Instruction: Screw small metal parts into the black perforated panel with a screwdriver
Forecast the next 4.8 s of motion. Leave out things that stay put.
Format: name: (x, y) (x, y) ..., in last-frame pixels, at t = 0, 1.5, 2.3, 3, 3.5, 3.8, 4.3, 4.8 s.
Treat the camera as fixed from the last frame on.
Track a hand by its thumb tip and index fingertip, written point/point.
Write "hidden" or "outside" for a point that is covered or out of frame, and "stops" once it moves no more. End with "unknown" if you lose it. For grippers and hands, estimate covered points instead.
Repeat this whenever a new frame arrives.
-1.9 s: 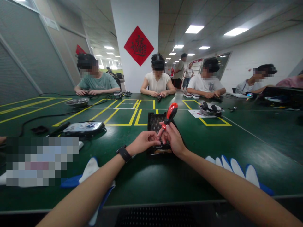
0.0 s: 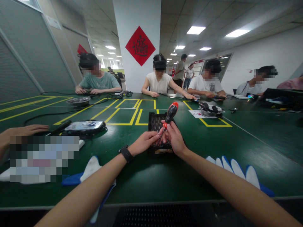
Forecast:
red and black screwdriver: (168, 120) (176, 124) stops
left hand: (161, 137)/(161, 143) (149, 133)/(152, 129) (149, 129)/(149, 129) (155, 133)/(154, 132) (154, 133)/(153, 133) stops
right hand: (169, 125)/(164, 122) (174, 122)/(173, 122) (178, 119)/(177, 119) (179, 119)/(177, 119) (177, 120)/(178, 118) (176, 122)/(177, 120) stops

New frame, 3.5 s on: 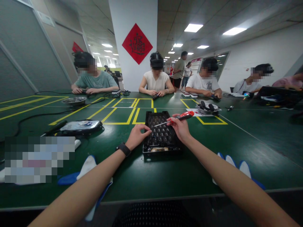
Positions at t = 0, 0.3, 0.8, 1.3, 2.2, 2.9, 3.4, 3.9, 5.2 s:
left hand: (151, 131)/(150, 132) (152, 132)/(150, 132) (152, 132)/(150, 132) (152, 133)/(150, 133) (153, 131)/(152, 133) (157, 136)/(163, 142) stops
right hand: (173, 119)/(174, 116) (172, 120)/(173, 118) (172, 120)/(173, 119) (170, 121)/(171, 119) (173, 118)/(171, 119) (177, 117)/(172, 119) stops

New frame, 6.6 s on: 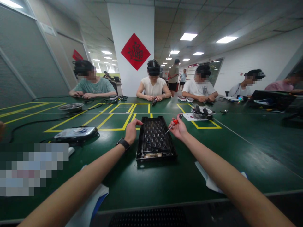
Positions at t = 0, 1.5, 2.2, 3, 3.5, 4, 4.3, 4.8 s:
red and black screwdriver: (175, 122) (163, 121) stops
left hand: (137, 119)/(143, 124) (159, 142)/(160, 144) (160, 142)/(159, 144) (161, 144)/(159, 143) (160, 144)/(160, 143) (160, 144)/(158, 143) (160, 144)/(161, 144) (160, 144)/(161, 144)
right hand: (178, 116)/(173, 119) (166, 124)/(159, 123) stops

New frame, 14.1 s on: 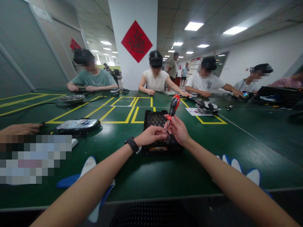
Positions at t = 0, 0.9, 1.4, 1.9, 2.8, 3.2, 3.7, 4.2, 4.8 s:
red and black screwdriver: (171, 114) (171, 115) (177, 113) (171, 123) (174, 121) (176, 121) (177, 118) stops
left hand: (167, 138)/(167, 138) (167, 138)/(166, 136) (159, 124)/(161, 123) (147, 117)/(151, 119) (153, 128)/(154, 124) (154, 128)/(156, 125) (154, 124)/(152, 118) (156, 126)/(154, 121) (155, 127)/(155, 123)
right hand: (173, 118)/(166, 116) (172, 119)/(166, 116) (176, 117)/(172, 115) (165, 125)/(166, 122) (171, 120)/(171, 119) (173, 119)/(174, 118) (171, 118)/(172, 115) (177, 115)/(175, 116) (177, 116)/(175, 117)

